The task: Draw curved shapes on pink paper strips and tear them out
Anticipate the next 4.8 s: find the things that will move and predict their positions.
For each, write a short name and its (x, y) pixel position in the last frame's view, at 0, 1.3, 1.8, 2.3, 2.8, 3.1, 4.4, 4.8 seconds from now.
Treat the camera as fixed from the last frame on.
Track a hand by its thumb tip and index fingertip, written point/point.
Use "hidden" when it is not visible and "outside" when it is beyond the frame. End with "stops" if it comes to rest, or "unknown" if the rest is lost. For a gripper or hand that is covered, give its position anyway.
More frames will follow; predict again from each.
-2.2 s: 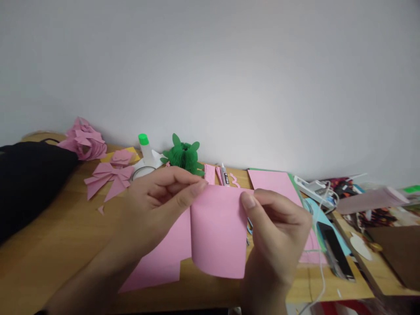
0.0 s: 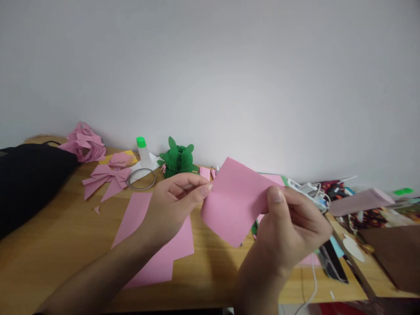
small folded pink paper: (236, 200) (206, 249) (196, 246) (203, 254) (227, 259) (217, 261) (238, 251) (229, 258)
left hand: (210, 188)/(209, 189) (204, 209)/(201, 228) (197, 212)/(187, 227) (212, 222)/(204, 232) (183, 225)/(178, 234) (206, 226)/(203, 227) (188, 225)/(182, 230) (215, 234)/(211, 242)
right hand: (272, 186)/(263, 197) (213, 217)/(216, 225) (246, 209)/(253, 217) (222, 220)/(228, 236) (240, 226)/(253, 237) (229, 226)/(239, 237) (241, 227)/(247, 233) (234, 230)/(241, 238)

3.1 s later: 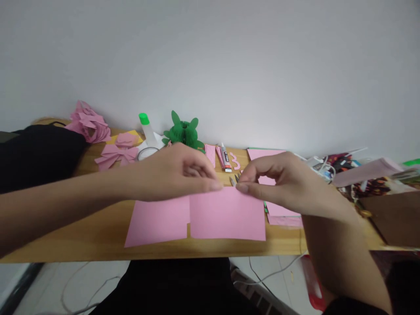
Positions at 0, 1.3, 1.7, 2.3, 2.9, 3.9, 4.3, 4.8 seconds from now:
small folded pink paper: (227, 214) (245, 208) (237, 212) (236, 218) (240, 226) (238, 203) (230, 208) (234, 221)
left hand: (216, 187)/(213, 189) (199, 187)/(194, 193) (225, 194)/(221, 201) (239, 206)/(211, 201) (227, 199)/(219, 211) (216, 192)/(213, 209) (215, 201)/(200, 215) (212, 213)/(220, 205)
right hand: (238, 186)/(247, 196) (249, 187)/(254, 194) (242, 190)/(248, 198) (240, 200)/(243, 208) (247, 204)/(257, 212) (253, 188)/(257, 196) (230, 206)/(231, 204) (245, 200)/(250, 205)

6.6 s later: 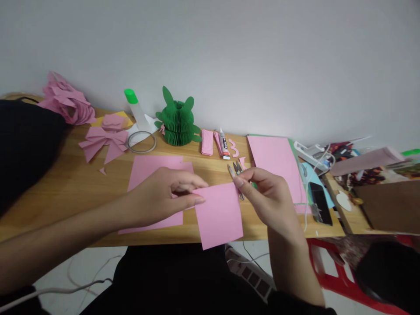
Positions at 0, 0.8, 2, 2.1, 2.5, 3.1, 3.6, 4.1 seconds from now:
small folded pink paper: (219, 214) (203, 193) (207, 189) (207, 190) (208, 189) (210, 190) (212, 192) (214, 195)
left hand: (204, 200)/(208, 195) (205, 189)/(197, 197) (184, 181)/(194, 175) (184, 181)/(194, 175) (187, 182)/(194, 174) stops
right hand: (236, 178)/(238, 189) (211, 183)/(203, 192) (214, 177)/(217, 189) (215, 177)/(218, 190) (210, 180)/(212, 185) (210, 184)/(214, 184) (211, 191)/(218, 190) (213, 202)/(217, 195)

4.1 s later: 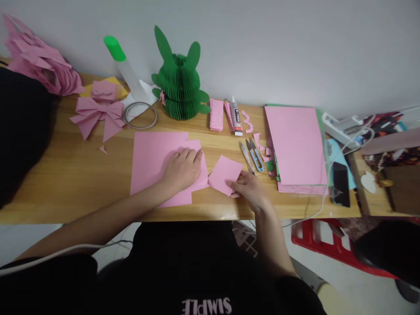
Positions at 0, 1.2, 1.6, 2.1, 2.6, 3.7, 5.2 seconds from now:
small folded pink paper: (224, 175) (208, 172) (186, 171) (203, 159) (215, 150) (230, 138) hidden
left hand: (196, 163)/(200, 152) (164, 191)/(160, 159) (164, 181)/(163, 157) (201, 155)/(199, 155) (225, 148)/(241, 136) (244, 155)/(257, 43) unknown
right hand: (223, 182)/(227, 175) (213, 175)/(206, 175) (189, 181)/(190, 179) (224, 152)/(226, 136) (242, 134)/(246, 150) (240, 127)/(244, 135) unknown

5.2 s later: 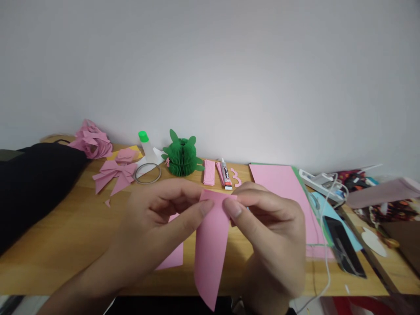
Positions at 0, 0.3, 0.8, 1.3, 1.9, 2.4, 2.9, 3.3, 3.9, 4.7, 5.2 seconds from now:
small folded pink paper: (212, 245) (212, 247) (214, 250) (216, 250) (219, 244) (197, 230) (206, 212) (211, 206) (209, 207) (209, 231) (212, 231)
left hand: (213, 205)/(224, 207) (212, 204)/(220, 208) (213, 196)/(214, 210) (209, 196)/(212, 205) (214, 199)/(217, 200) (208, 199)/(201, 210) (210, 201)/(205, 213) (202, 197)/(201, 207) (198, 193)/(191, 210) (204, 220)/(195, 232) (215, 221)/(210, 232)
right hand: (225, 203)/(225, 208) (225, 203)/(223, 209) (223, 200)/(223, 214) (224, 199)/(225, 217) (228, 194)/(229, 210) (221, 198)/(223, 213) (232, 192)/(236, 210) (237, 189)/(241, 206) (234, 191)/(237, 206) (234, 209)/(242, 220) (228, 212)/(238, 228)

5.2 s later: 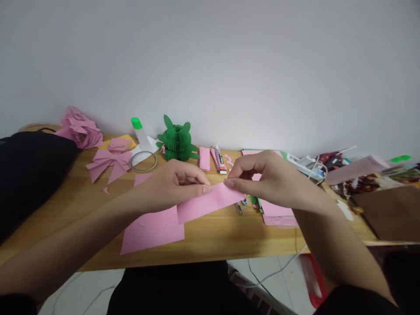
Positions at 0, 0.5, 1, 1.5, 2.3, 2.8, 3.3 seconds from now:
small folded pink paper: (211, 201) (223, 205) (214, 221) (203, 207) stops
left hand: (213, 190)/(209, 200) (202, 203)/(197, 216) (193, 218)/(197, 226) (194, 221)/(200, 217) (199, 212)/(202, 204) (192, 204)/(201, 200) (186, 203)/(199, 198)
right hand: (224, 183)/(233, 195) (239, 186)/(249, 196) (218, 205)/(216, 212) (235, 165)/(237, 166) unknown

